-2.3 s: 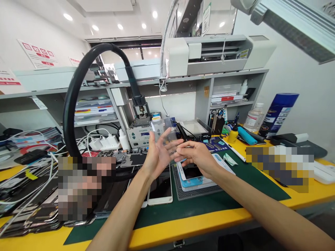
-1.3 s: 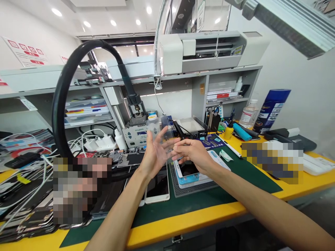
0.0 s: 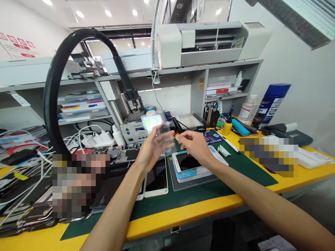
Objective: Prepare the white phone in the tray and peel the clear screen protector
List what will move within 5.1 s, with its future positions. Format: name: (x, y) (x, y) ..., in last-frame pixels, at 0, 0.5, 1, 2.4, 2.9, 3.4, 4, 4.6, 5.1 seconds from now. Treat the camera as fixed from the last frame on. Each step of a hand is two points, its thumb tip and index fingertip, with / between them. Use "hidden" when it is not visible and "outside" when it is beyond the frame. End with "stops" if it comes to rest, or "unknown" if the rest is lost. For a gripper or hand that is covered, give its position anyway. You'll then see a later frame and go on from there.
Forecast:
clear screen protector: (157, 132) (168, 141) (171, 139) (177, 137) (178, 136) (169, 135) (159, 134) (156, 132) (161, 139)
left hand: (156, 128)/(163, 123) (168, 133)/(176, 132) (168, 135)/(169, 142) (180, 148)/(175, 156) (178, 161)/(174, 162) (171, 138)/(166, 149) (158, 131)/(156, 139) (165, 136)/(164, 136) (148, 125)/(154, 131)
right hand: (176, 137)/(177, 142) (173, 138)/(172, 143) (172, 139)/(172, 143) (181, 128)/(177, 133) (181, 127)/(178, 132) (169, 142)/(173, 148) (168, 148)/(171, 154) (171, 150)/(171, 157) (174, 150)/(178, 159)

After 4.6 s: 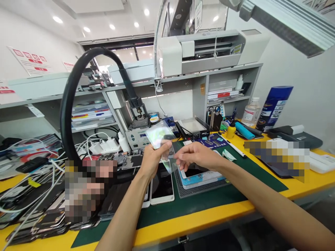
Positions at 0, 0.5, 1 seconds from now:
clear screen protector: (161, 139) (166, 146) (181, 119)
left hand: (170, 142)/(169, 143) (153, 132)/(159, 138) (146, 132)/(153, 138)
right hand: (176, 157)/(176, 163) (179, 156)/(183, 165) (196, 125)/(195, 130)

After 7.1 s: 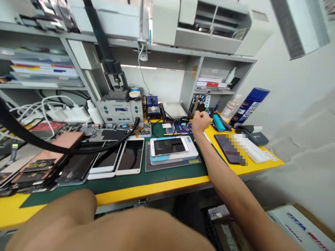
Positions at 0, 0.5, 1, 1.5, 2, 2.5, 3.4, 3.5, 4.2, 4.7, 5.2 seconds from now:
clear screen protector: hidden hidden hidden hidden hidden hidden (171, 95) (162, 96) (152, 106) (152, 109) (152, 105)
right hand: (199, 113)/(198, 118) (198, 112)/(198, 117) (194, 112)/(193, 115) (190, 114)/(191, 115) (189, 117)/(191, 115) (192, 112)/(193, 114) (185, 104)/(185, 105) (179, 106)/(178, 107) (162, 119)/(164, 124) (162, 122)/(159, 121) (161, 123)/(158, 122)

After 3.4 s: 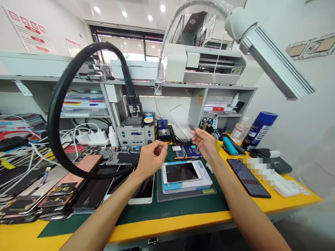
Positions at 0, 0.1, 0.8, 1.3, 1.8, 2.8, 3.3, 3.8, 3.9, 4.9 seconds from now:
clear screen protector: (182, 122) (174, 123) (166, 133) (167, 136) (166, 133) (168, 137) (170, 139) (170, 140) (170, 140) (164, 146)
left hand: (166, 148)/(167, 150) (166, 144)/(165, 148) (169, 144)/(167, 149) (166, 141)/(165, 150) (171, 147)/(165, 148) (163, 139)/(164, 145) (165, 141)/(164, 147) (165, 142)/(164, 147) (168, 144)/(166, 148) (169, 144)/(169, 150)
right hand: (196, 130)/(195, 130) (190, 133)/(189, 133) (176, 146)/(177, 150) (176, 149)/(173, 148) (175, 150)/(172, 148) (177, 146)/(173, 147) (176, 146)/(174, 148) (176, 146)/(174, 149) (176, 147)/(174, 150) (175, 150)/(174, 150)

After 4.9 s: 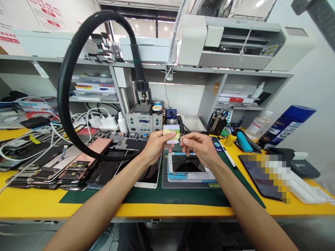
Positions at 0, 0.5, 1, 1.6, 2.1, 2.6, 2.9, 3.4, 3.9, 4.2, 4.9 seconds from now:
clear screen protector: (172, 135) (173, 136) (174, 138) (175, 157) (169, 146) (167, 143) (167, 142) (167, 142) (174, 123) (180, 117) (181, 117)
left hand: (178, 133)/(177, 139) (179, 134)/(177, 141) (180, 136)/(179, 141) (181, 136)/(178, 142) (167, 124)/(168, 129) (164, 122)/(164, 128) (165, 123)/(166, 129) (164, 122)/(165, 128) (166, 129)/(178, 125) (170, 135)/(181, 128) (173, 134)/(183, 128)
right hand: (184, 140)/(183, 141) (185, 139)/(183, 135) (188, 135)/(186, 136) (189, 134)/(187, 139) (176, 148)/(179, 156) (176, 161)/(172, 159) (175, 160)/(172, 161) (175, 161)/(173, 164) (185, 139)/(184, 143) (189, 135)/(187, 138) (191, 132)/(188, 137)

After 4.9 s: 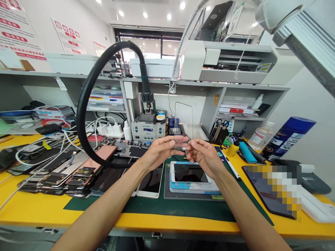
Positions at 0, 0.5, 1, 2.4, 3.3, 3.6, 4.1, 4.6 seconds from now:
clear screen protector: (183, 127) (181, 128) (176, 129) (174, 140) (179, 138) (179, 142) (184, 145) (182, 144)
left hand: (176, 143)/(185, 138) (174, 140)/(183, 140) (166, 132)/(179, 146) (167, 134)/(165, 123) (178, 152)/(176, 131) (180, 155)/(176, 132) (185, 158)/(178, 132) (179, 153)/(176, 133)
right hand: (192, 142)/(190, 146) (190, 143)/(188, 146) (187, 146)/(185, 148) (195, 140)/(190, 135) (184, 156)/(186, 139) (188, 160)/(192, 141) (191, 160)/(191, 145) (191, 158)/(190, 145)

